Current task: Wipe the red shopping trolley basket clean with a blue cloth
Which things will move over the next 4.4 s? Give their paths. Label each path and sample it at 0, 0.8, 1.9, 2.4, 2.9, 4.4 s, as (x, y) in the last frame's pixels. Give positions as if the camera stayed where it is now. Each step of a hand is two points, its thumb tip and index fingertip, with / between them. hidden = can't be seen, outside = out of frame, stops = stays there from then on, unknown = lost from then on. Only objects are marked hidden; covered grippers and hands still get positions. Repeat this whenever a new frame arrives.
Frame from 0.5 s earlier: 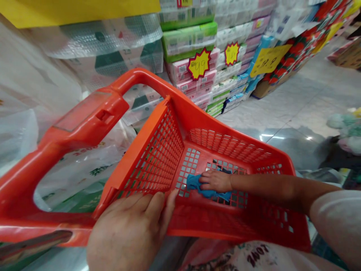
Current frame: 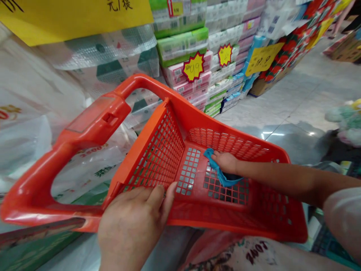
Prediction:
red shopping trolley: (189, 162) (197, 162) (189, 177) (190, 175) (196, 162) (196, 164)
blue cloth: (222, 170) (164, 160) (117, 193) (151, 183) (169, 186) (180, 154)
left hand: (175, 191)/(158, 209) (136, 176)/(124, 162) (109, 237)/(107, 247) (125, 199)/(125, 188) (127, 196)/(129, 184) (129, 192)/(124, 181)
right hand: (215, 168)/(212, 169) (161, 155)/(161, 143) (121, 196)/(120, 192) (147, 200)/(141, 194) (168, 192)/(164, 191) (179, 145)/(177, 140)

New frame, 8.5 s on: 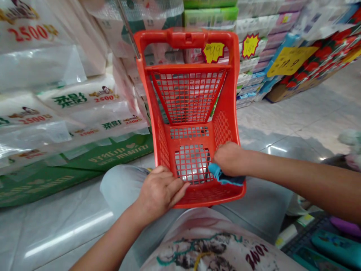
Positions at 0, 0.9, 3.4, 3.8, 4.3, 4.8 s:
red shopping trolley: (191, 128) (211, 123) (200, 134) (209, 132) (208, 122) (213, 120)
blue cloth: (225, 175) (224, 161) hidden (265, 149) (256, 155) (298, 138)
left hand: (187, 185)/(178, 194) (178, 176)/(174, 175) (164, 182)/(162, 184) (163, 174)/(160, 179) (157, 151)/(157, 156) (190, 134)/(184, 143)
right hand: (220, 165)/(220, 165) (217, 156)/(220, 157) unknown

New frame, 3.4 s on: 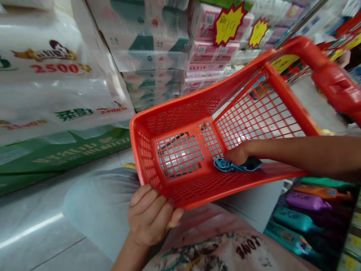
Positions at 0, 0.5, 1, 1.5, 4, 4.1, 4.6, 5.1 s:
red shopping trolley: (212, 135) (213, 130) (212, 124) (211, 124) (205, 129) (207, 127) (222, 129) (233, 122)
blue cloth: hidden (285, 159) (282, 167) (319, 150) (283, 49) (268, 60) (187, 93) (139, 135)
left hand: (181, 208)/(174, 207) (177, 196)/(170, 198) (167, 164)/(165, 168) (219, 143)/(203, 152) (258, 172)/(251, 167) (256, 174)/(248, 170) (137, 150)/(124, 131) (142, 153)/(104, 138)

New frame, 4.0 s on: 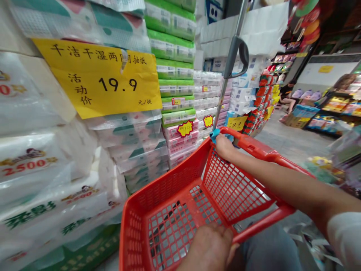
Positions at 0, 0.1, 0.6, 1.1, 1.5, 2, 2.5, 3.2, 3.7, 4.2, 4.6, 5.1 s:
red shopping trolley: (197, 199) (199, 196) (205, 199) (211, 190) (211, 190) (211, 190) (211, 190) (211, 190) (211, 190) (211, 190) (211, 190) (210, 193)
blue cloth: (219, 135) (213, 144) (168, 180) (129, 233) (159, 221) (168, 211) (157, 232) (182, 252) (180, 244) (185, 237) (155, 244) (130, 245)
left hand: (236, 248)/(233, 242) (238, 250)/(234, 247) (127, 250)/(120, 231) (131, 253)/(103, 244) (149, 242)/(141, 215) (153, 210)/(150, 214) (158, 207)/(153, 210) (139, 231)/(177, 217) (171, 236)/(168, 213) (192, 245)/(174, 209) (156, 234)/(147, 216) (135, 237)/(138, 223)
right hand: (217, 141)/(213, 136) (216, 142)/(208, 137) (169, 192)/(152, 185) (118, 257)/(114, 256) (156, 200)/(150, 210) (190, 185)/(187, 182) (179, 261)/(174, 197) (189, 233)/(174, 226) (188, 225)/(188, 207) (187, 246)/(179, 208) (187, 234)/(181, 213) (201, 253)/(203, 261)

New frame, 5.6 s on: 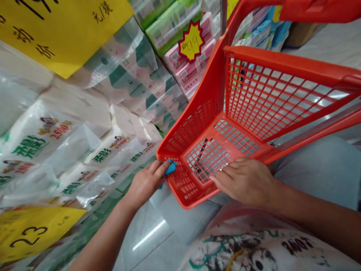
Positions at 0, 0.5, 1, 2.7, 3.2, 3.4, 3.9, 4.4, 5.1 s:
red shopping trolley: (228, 124) (228, 135) (229, 131) hidden (236, 118) (229, 117) (225, 117) (233, 115) (230, 109)
blue cloth: (169, 169) (174, 181) (187, 201) (191, 189) (174, 166) (181, 169) (200, 188) (209, 158) (220, 125)
left hand: (164, 170)/(168, 159) (174, 196)/(178, 182) (186, 207)/(185, 189) (188, 180)/(193, 178) (197, 176)/(195, 170) (202, 175)/(199, 168) (215, 176)/(212, 168) (221, 157)/(217, 151) (228, 137)/(225, 131)
right hand: (219, 175)/(225, 183) (216, 174)/(226, 182) (263, 148)/(267, 147) unknown

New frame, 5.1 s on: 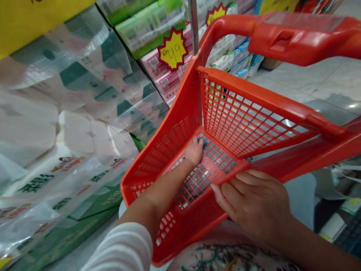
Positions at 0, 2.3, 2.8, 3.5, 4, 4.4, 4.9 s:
red shopping trolley: (206, 151) (206, 153) (205, 150) (194, 148) (191, 146) (194, 143) (189, 156)
blue cloth: (201, 142) (232, 176) (185, 213) (217, 187) (217, 183) (251, 160) (273, 143)
left hand: (209, 155)/(206, 147) (234, 182)/(239, 171) (190, 210)/(198, 205) (221, 186)/(228, 178) (221, 178)/(228, 174) (253, 163)/(265, 153) (266, 157)/(279, 146)
right hand: (216, 184)/(229, 200) (284, 155)/(299, 168) (294, 151)/(306, 158) (282, 157)/(289, 165) (272, 168)/(277, 179) (271, 168)/(263, 174) outside/(337, 84)

